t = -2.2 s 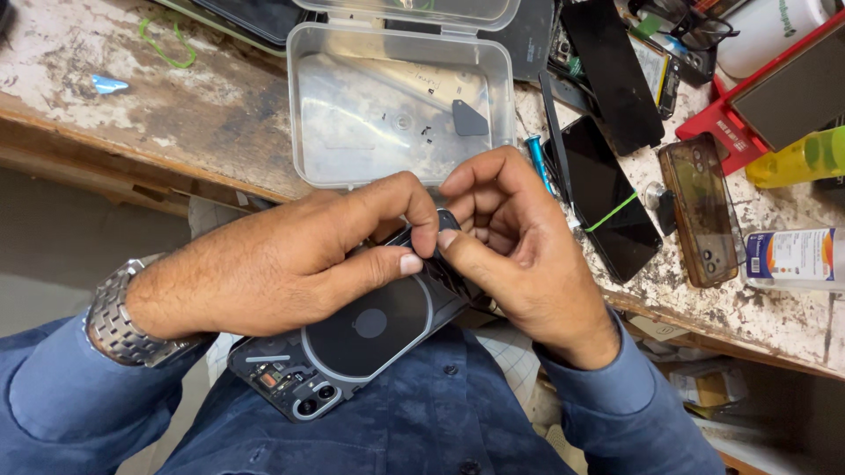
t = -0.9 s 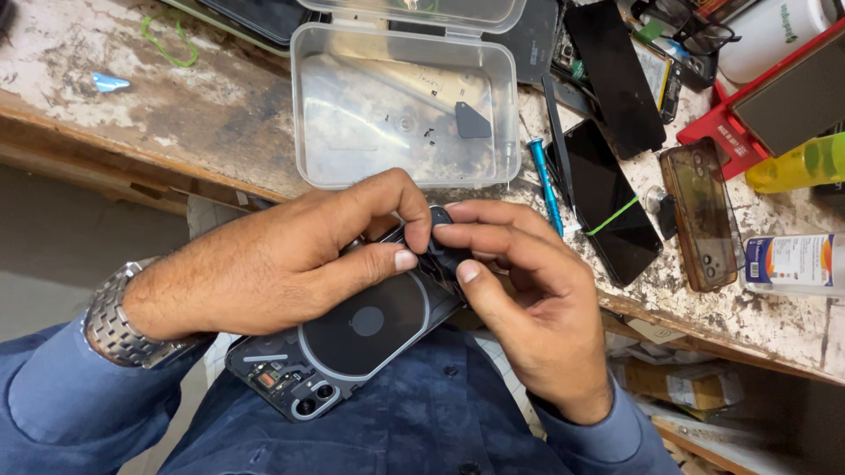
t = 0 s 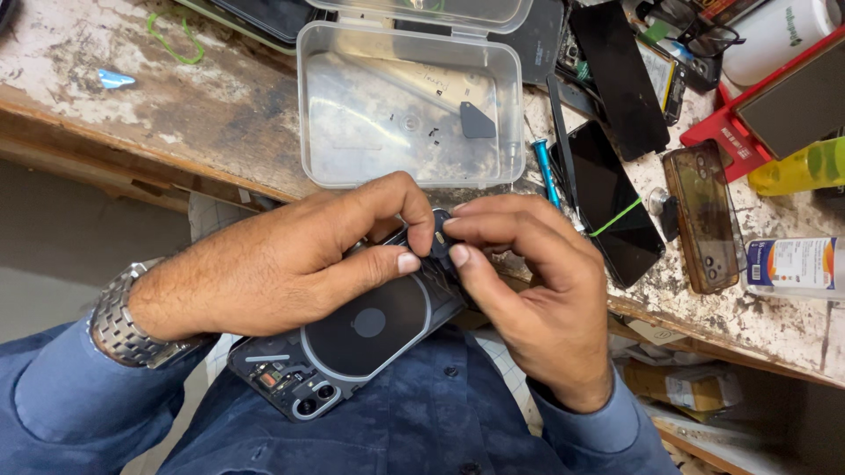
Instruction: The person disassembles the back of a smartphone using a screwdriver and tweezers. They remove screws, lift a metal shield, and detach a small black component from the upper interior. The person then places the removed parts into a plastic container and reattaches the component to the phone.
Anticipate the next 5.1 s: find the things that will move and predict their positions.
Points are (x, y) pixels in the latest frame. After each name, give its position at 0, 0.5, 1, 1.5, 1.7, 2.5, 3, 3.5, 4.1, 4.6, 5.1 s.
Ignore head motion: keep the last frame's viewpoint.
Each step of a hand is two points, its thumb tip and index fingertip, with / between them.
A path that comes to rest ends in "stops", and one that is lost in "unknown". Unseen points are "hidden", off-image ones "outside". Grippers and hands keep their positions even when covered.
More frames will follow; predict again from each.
right hand: (458, 252)/(455, 230) (460, 258)/(450, 230) (456, 245)/(453, 224) (463, 247)/(466, 223) (460, 255)/(449, 229) (447, 251)/(446, 232) (446, 246)/(448, 231) (450, 237)/(455, 221) (445, 234)/(447, 216) (450, 241)/(439, 212) (443, 249)/(445, 226)

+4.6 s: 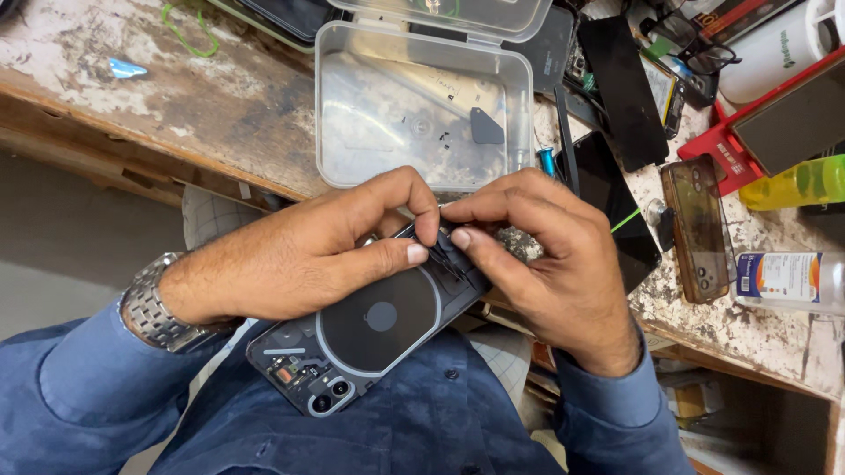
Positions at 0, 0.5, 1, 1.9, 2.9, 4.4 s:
left hand: (420, 252)/(424, 238) (425, 257)/(426, 242) (429, 259)/(429, 244) (431, 263)/(430, 249) (428, 262)/(430, 244) (424, 269)/(434, 258)
right hand: (461, 238)/(452, 209) (455, 246)/(458, 223) (449, 237)/(456, 215) (448, 255)/(462, 231) (474, 256)/(472, 228) (491, 262)/(459, 235)

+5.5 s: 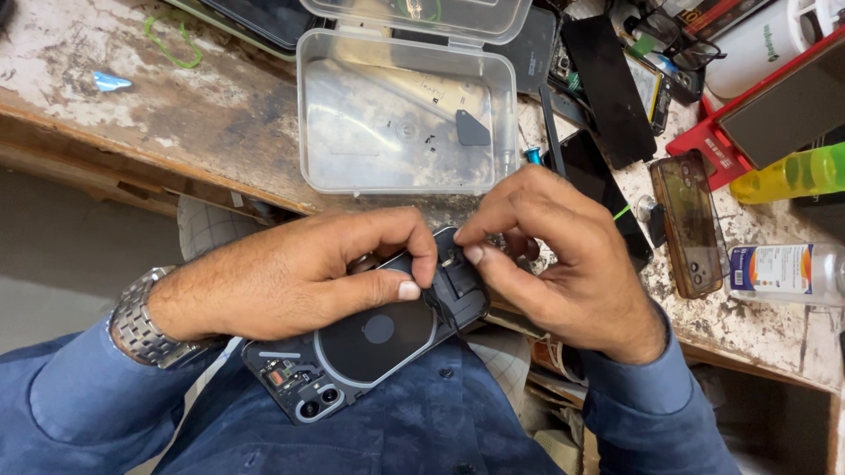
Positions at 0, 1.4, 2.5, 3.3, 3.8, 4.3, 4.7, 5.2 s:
dark smartphone with exposed back: (374, 323) (373, 328) (368, 324) (393, 314) (398, 313) (400, 314) (400, 314) (405, 308)
left hand: (414, 291)/(422, 282) (412, 296)/(420, 288) (405, 284)/(414, 277) (418, 277)/(429, 265) (424, 270)/(429, 258) (431, 255)/(436, 247) (428, 246)/(432, 237) (432, 260)/(439, 246)
right hand: (479, 253)/(469, 238) (464, 289)/(454, 256) (488, 232)/(499, 221) (537, 228)/(534, 210) (546, 225)/(538, 214) (539, 239)/(550, 227) (546, 245)/(564, 232) (531, 246)/(562, 222)

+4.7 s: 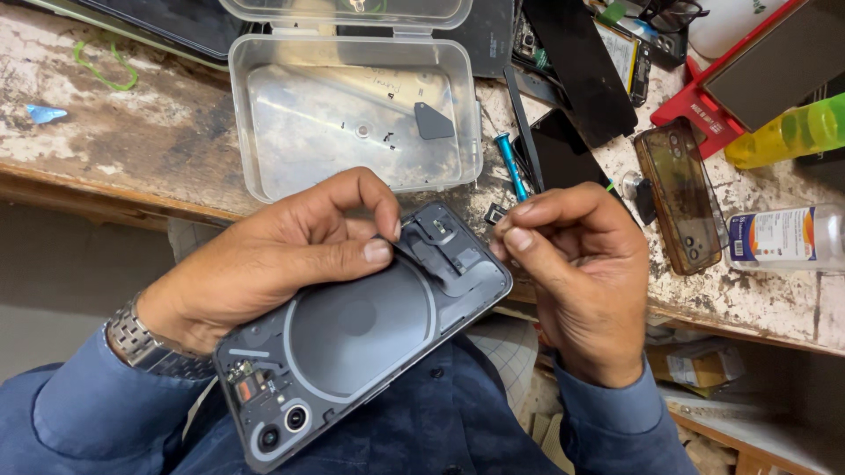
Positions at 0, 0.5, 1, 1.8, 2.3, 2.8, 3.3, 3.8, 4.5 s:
dark smartphone with exposed back: (362, 322) (373, 314) (374, 308) (368, 307) (367, 309) (366, 311) (370, 314) stops
tiny silver metal component: hidden hidden hidden hidden (411, 252) (428, 239) (443, 226) (429, 223) (432, 224)
left hand: (382, 248)/(390, 238) (396, 261)/(403, 245) (403, 264)/(408, 247) (400, 261)/(405, 254) (396, 260)/(403, 256) (394, 262)/(404, 260) (398, 263)/(408, 208) (407, 270)/(421, 189) (408, 277)/(420, 189)
right hand: (516, 231)/(532, 216) (499, 235)/(528, 205) (463, 236)/(486, 215) (429, 256)/(445, 241) (420, 256)/(428, 242) (414, 263)/(419, 250) (454, 233)/(460, 228) (442, 232)/(450, 227) (443, 234)/(453, 228)

